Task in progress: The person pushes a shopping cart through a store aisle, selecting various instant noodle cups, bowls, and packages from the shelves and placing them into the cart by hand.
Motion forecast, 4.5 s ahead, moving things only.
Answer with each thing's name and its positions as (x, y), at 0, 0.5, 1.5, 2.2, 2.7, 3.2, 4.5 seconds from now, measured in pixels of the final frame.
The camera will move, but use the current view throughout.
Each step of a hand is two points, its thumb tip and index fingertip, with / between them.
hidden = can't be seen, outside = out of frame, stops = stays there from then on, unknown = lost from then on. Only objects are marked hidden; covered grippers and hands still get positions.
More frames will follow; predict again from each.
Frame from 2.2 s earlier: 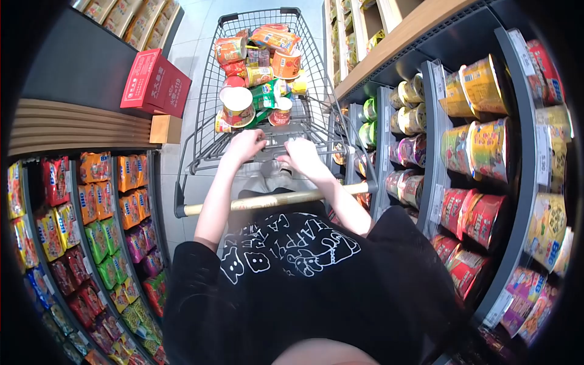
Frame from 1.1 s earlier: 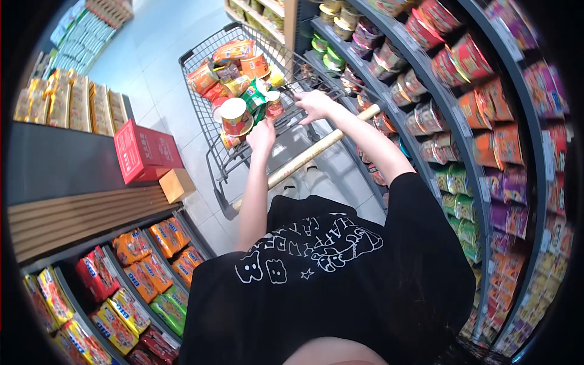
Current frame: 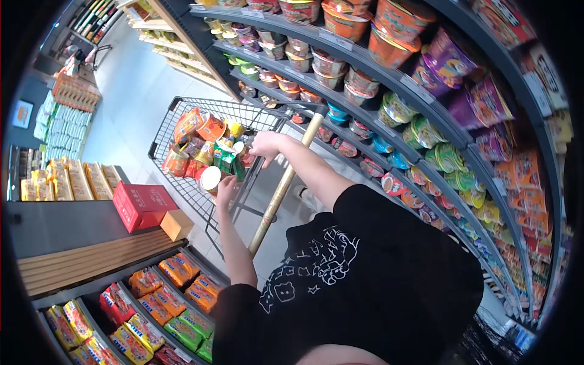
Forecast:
wire shopping cart: (228, 162) (245, 171) (279, 196) (316, 213) (319, 214) (318, 213) (307, 204)
large red noodle tub: (214, 181) (214, 181) (214, 181) (214, 181) (214, 181) (214, 181) (302, 229)
left hand: (235, 176)/(235, 175) (267, 203)/(266, 200) (324, 254)/(319, 249) (352, 268)/(344, 264) (354, 267)/(346, 263) (351, 267)/(343, 263) (341, 268)/(330, 266)
right hand: (266, 168)/(259, 152) (298, 200)/(291, 183) (365, 255)/(361, 238) (392, 268)/(391, 255) (393, 267)/(391, 254) (391, 266)/(389, 254) (316, 248)/(311, 220)

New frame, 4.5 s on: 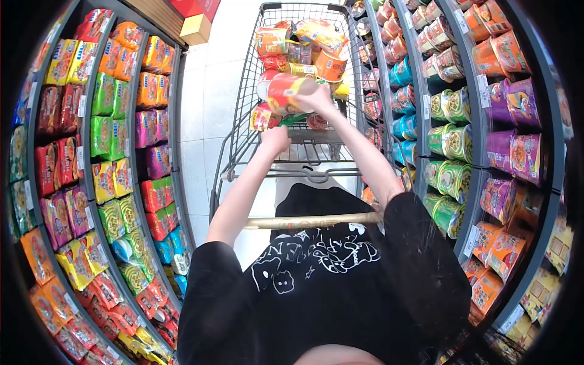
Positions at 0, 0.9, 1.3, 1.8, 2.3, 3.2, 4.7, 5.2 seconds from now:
wire shopping cart: (301, 109) (305, 97) (305, 97) (305, 97) (305, 97) (305, 97) (338, 314) (335, 315)
large red noodle tub: (290, 94) (344, 131) (355, 151) (348, 188) (345, 217) (349, 270) outside outside
left hand: (289, 141)/(281, 131) (318, 126)/(306, 90) (344, 154)/(327, 103) (345, 189)/(330, 128) (325, 220)/(331, 172) (331, 272)/(337, 251) (323, 319)/(337, 317) (327, 321)/(340, 318)
right hand: (292, 100)/(311, 84) (366, 149)/(340, 138) (372, 146)/(361, 132) (386, 173)/(372, 152) (360, 212)/(370, 192) (358, 282)/(368, 255) outside (382, 358)/(388, 362)

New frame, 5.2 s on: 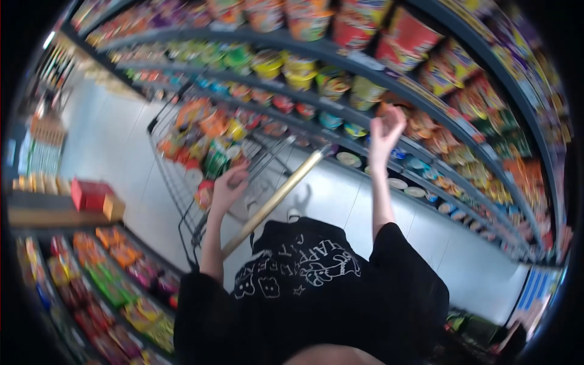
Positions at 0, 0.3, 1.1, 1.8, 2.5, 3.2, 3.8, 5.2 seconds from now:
wire shopping cart: (228, 169) (213, 166) (226, 174) (226, 164) (231, 171) (227, 169) (227, 169) (412, 246)
small yellow and pink noodle cup: (204, 197) (204, 197) (204, 197) (207, 198) (205, 177) (233, 168) (275, 172) (422, 250)
left hand: (245, 184)/(245, 166) (234, 177)/(233, 167) (226, 186)/(221, 183) (220, 201)/(216, 198) (208, 183)/(195, 176) (234, 185)/(215, 166) (275, 196)/(262, 181) (412, 260)/(407, 253)
right hand: (376, 118)/(396, 108) (238, 181)/(232, 166) (238, 176)/(243, 168) (243, 167)/(241, 161) (244, 166)/(244, 160) (240, 182)/(240, 152) (283, 188)/(283, 157) (430, 264)/(424, 231)

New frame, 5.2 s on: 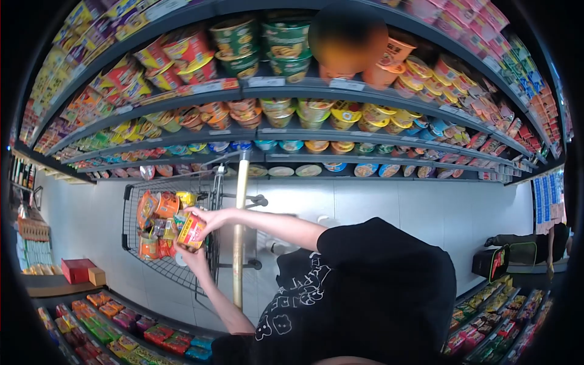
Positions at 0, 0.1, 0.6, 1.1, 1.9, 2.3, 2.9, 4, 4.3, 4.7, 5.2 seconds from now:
wire shopping cart: (182, 228) (192, 227) (245, 235) (285, 236) (302, 237) (297, 245) (285, 229) (233, 224) (225, 229) stops
small yellow and pink noodle cup: (192, 230) (203, 230) (348, 165) (438, 61) (423, 63) stops
large orange noodle tub: (167, 204) (167, 204) (167, 204) (167, 204) (167, 204) (167, 204) (167, 204) (224, 201) (219, 195) (246, 173) (247, 198)
left hand: (200, 244)/(177, 236) (210, 246)/(184, 237) (294, 240)/(284, 229) (331, 233)/(327, 230) (346, 230)/(343, 225) (348, 233)/(343, 228) (288, 213)/(278, 210) (210, 200)/(206, 204) (212, 214)/(211, 216) (261, 212)/(251, 208) (249, 213)/(231, 204)
right hand: (201, 242)/(184, 210) (211, 242)/(196, 211) (358, 188)/(362, 149) (433, 70)/(448, 61) (354, 211)/(346, 197) (352, 219)/(343, 207) (355, 224)/(362, 216) (316, 225)/(320, 223) (290, 218)/(276, 184) (278, 163)/(260, 157) (263, 174)/(250, 167)

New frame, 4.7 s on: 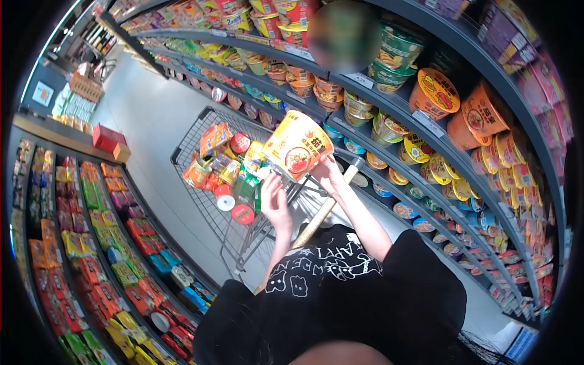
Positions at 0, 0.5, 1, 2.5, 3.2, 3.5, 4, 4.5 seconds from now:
wire shopping cart: (245, 182) (245, 182) (245, 182) (253, 189) (245, 191) (243, 192) (249, 174) (258, 170)
large orange noodle tub: (297, 146) (288, 169) (288, 171) (447, 84) stops
small red noodle cup: (291, 192) (291, 192) (291, 192) (291, 192) (291, 192) (291, 192) (275, 187) (275, 183)
left hand: (281, 187)/(275, 177) (271, 180)/(263, 164) (260, 178)/(269, 167) (313, 202)/(309, 191) (314, 217)/(309, 210) (275, 210)/(279, 204) (269, 177)/(270, 163) (270, 175)/(269, 171)
right hand: (322, 154)/(312, 140) (304, 155)/(300, 143) (295, 168)/(304, 146) (375, 114)/(397, 96) (296, 206)/(292, 187) (299, 206)/(295, 188) (302, 204)/(299, 188) (304, 199)/(302, 183)

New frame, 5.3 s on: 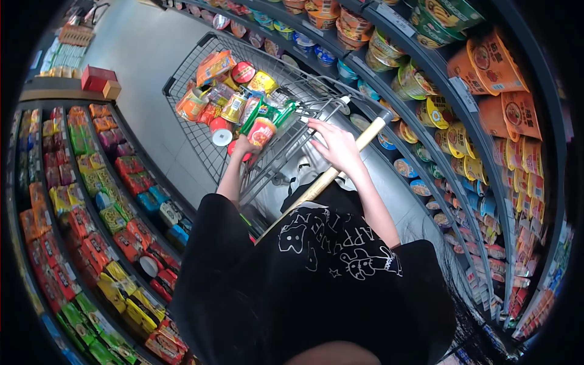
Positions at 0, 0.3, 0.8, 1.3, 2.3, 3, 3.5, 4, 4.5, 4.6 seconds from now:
wire shopping cart: (255, 123) (249, 117) (250, 90) (258, 93) (250, 103) (273, 133) (274, 132) (273, 132) (283, 137) (285, 135)
orange noodle bowl with yellow lid: (214, 68) (214, 68) (216, 73) (216, 71) (269, 98) (447, 139) (457, 128) (445, 118) stops
small red noodle cup: (261, 132) (255, 142) stops
yellow-brown noodle cup: (234, 108) (235, 105) (237, 121) stops
left hand: (259, 146)/(246, 141) (241, 117)/(234, 114) (234, 87)/(232, 92) (234, 85)/(231, 91) (240, 124)/(250, 133) (370, 155)/(372, 152) stops
right hand: (315, 144)/(313, 127) (316, 150)/(314, 136) (314, 165)/(313, 154) (318, 170)/(320, 165) (304, 167)/(330, 107) (423, 142)/(450, 147) (443, 120)/(466, 133) (449, 112)/(464, 112) (453, 118)/(462, 114) (452, 113)/(459, 109)

